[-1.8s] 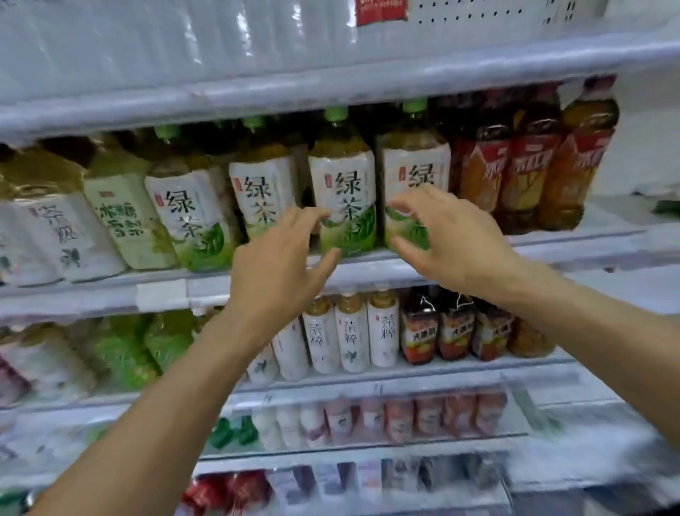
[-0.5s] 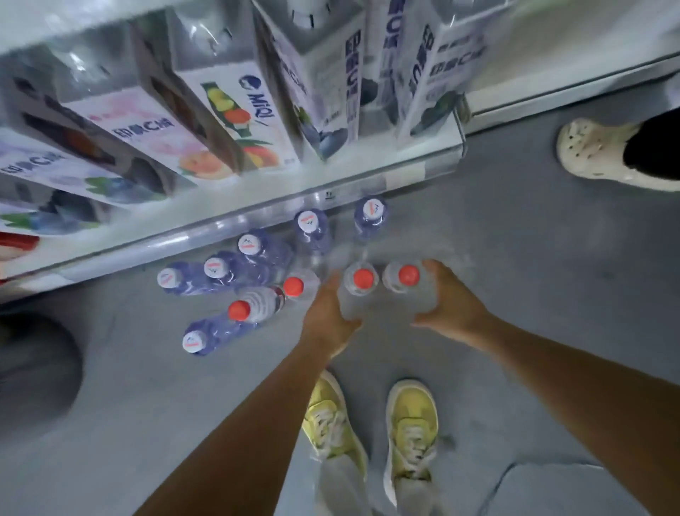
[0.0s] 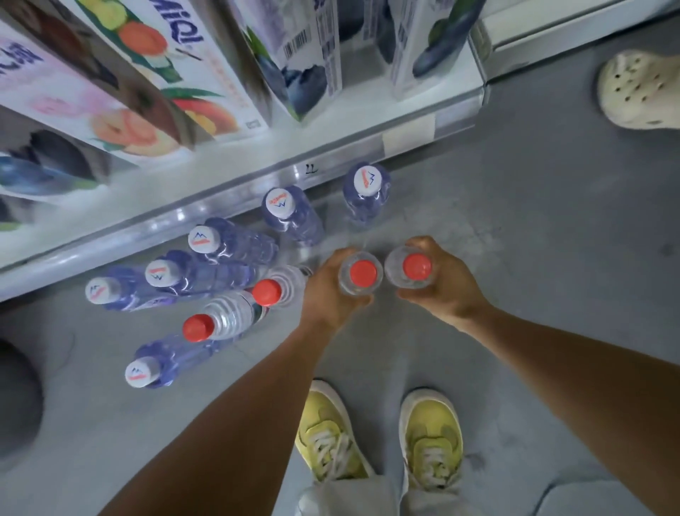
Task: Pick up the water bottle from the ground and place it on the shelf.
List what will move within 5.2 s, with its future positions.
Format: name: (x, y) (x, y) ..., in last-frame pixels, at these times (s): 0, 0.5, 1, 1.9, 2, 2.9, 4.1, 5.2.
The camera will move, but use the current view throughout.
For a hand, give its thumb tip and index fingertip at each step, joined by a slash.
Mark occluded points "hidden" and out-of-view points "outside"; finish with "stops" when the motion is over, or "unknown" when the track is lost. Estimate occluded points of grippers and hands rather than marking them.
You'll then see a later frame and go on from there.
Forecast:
red-capped Nongfu Spring water bottle: (409, 267) (469, 292) hidden hidden hidden hidden hidden hidden
red-capped Nongfu Spring water bottle: (360, 273) (355, 300) hidden hidden hidden hidden hidden hidden
left hand: (371, 302)/(359, 257) (388, 312)/(359, 266) unknown
right hand: (397, 293)/(404, 253) (448, 312)/(436, 248) unknown

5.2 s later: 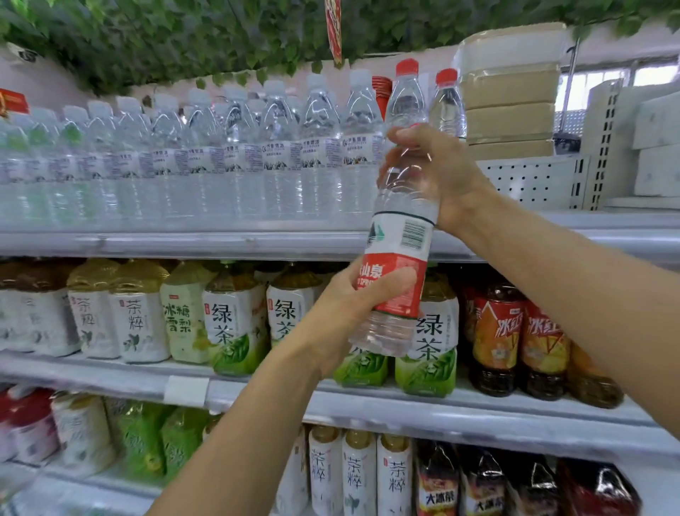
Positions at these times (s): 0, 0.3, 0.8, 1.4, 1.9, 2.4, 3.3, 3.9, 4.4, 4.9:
red-capped Nongfu Spring water bottle: (398, 250) (394, 229) (469, 108) (461, 133) (459, 136) (450, 136) stops
left hand: (426, 282)/(410, 265) (428, 273)/(382, 241) (421, 158)/(411, 161) (425, 182)/(411, 159) (432, 94)/(393, 45) (430, 99)/(401, 51) (398, 251)/(393, 230) outside outside outside
right hand: (392, 141)/(387, 143) (382, 138)/(386, 163) (442, 82)/(449, 92) (431, 125)/(462, 127) (445, 183)/(473, 161) (435, 186)/(459, 164) (459, 262)/(465, 232) outside outside outside

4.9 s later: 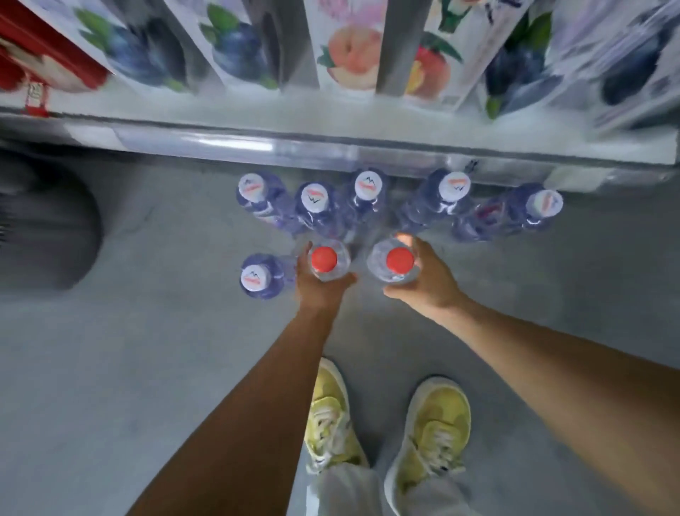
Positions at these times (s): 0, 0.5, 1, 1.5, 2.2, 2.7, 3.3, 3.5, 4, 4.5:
red-capped Nongfu Spring water bottle: (393, 261) (430, 289) hidden hidden hidden hidden hidden hidden hidden hidden
red-capped Nongfu Spring water bottle: (328, 260) (355, 304) hidden hidden hidden hidden hidden hidden hidden hidden
left hand: (361, 278)/(319, 253) (387, 328)/(361, 290) unknown
right hand: (382, 296)/(391, 244) (403, 328)/(422, 274) unknown

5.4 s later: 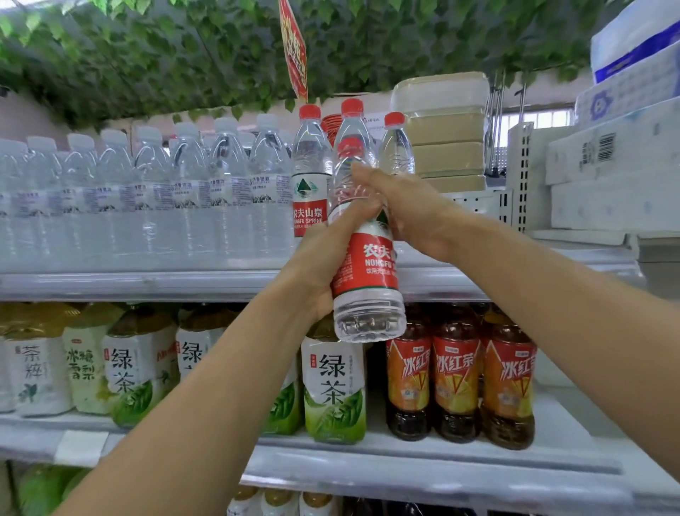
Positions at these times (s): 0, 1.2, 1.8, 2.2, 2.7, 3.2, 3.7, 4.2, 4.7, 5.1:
red-capped Nongfu Spring water bottle: (363, 243) (403, 172) (398, 175) (398, 175) (401, 159) stops
left hand: (389, 209)/(381, 225) (374, 213)/(349, 153) (371, 228)/(343, 160) (371, 229)/(344, 163) (314, 310)/(303, 276) outside outside outside outside outside
right hand: (348, 164)/(342, 187) (368, 140)/(410, 132) (377, 221)/(400, 202) (375, 222)/(398, 204) (370, 297)/(372, 275) outside outside outside outside outside

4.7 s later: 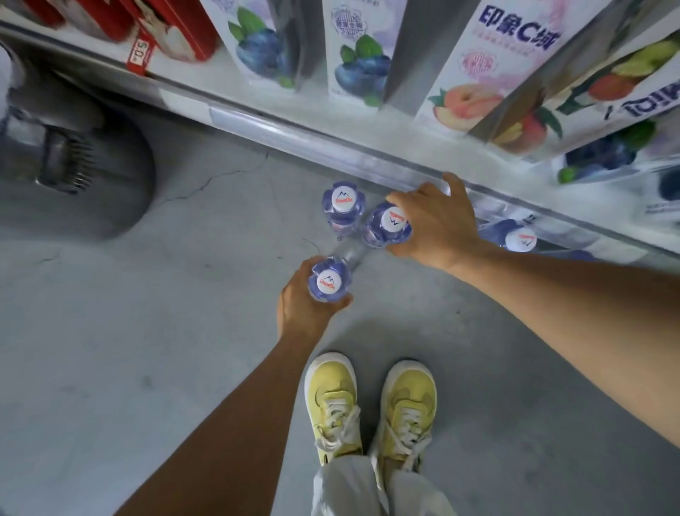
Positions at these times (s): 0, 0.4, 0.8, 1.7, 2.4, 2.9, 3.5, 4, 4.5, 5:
purple-tinted Ganten water bottle: (333, 277) (310, 283) (237, 303) hidden hidden hidden hidden hidden hidden hidden
purple-tinted Ganten water bottle: (385, 226) (407, 235) hidden hidden hidden hidden hidden hidden hidden hidden
left hand: (352, 294)/(326, 268) (352, 290)/(321, 275) (326, 326)/(274, 301) unknown
right hand: (390, 243)/(394, 204) (407, 264)/(413, 213) unknown

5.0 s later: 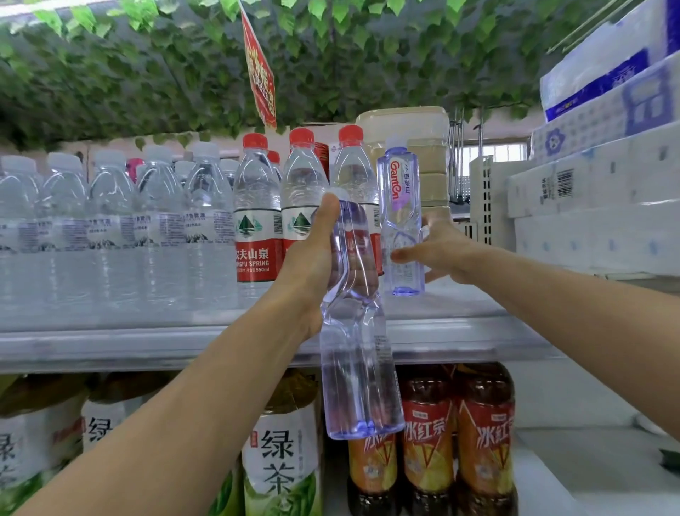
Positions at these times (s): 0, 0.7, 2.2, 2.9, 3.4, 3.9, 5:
purple-tinted Ganten water bottle: (356, 316) (353, 310) (444, 183) (414, 215) (400, 219) (399, 219) hidden
left hand: (342, 188)/(371, 248) (332, 193)/(368, 243) (366, 147)/(346, 116) (378, 206)/(359, 140) (378, 206)/(359, 140) (375, 208)/(355, 142) outside
right hand: (390, 261)/(404, 231) (390, 209)/(409, 197) (407, 215)/(429, 202) (394, 267)/(416, 244) (383, 264)/(410, 240) (394, 267)/(413, 246) outside

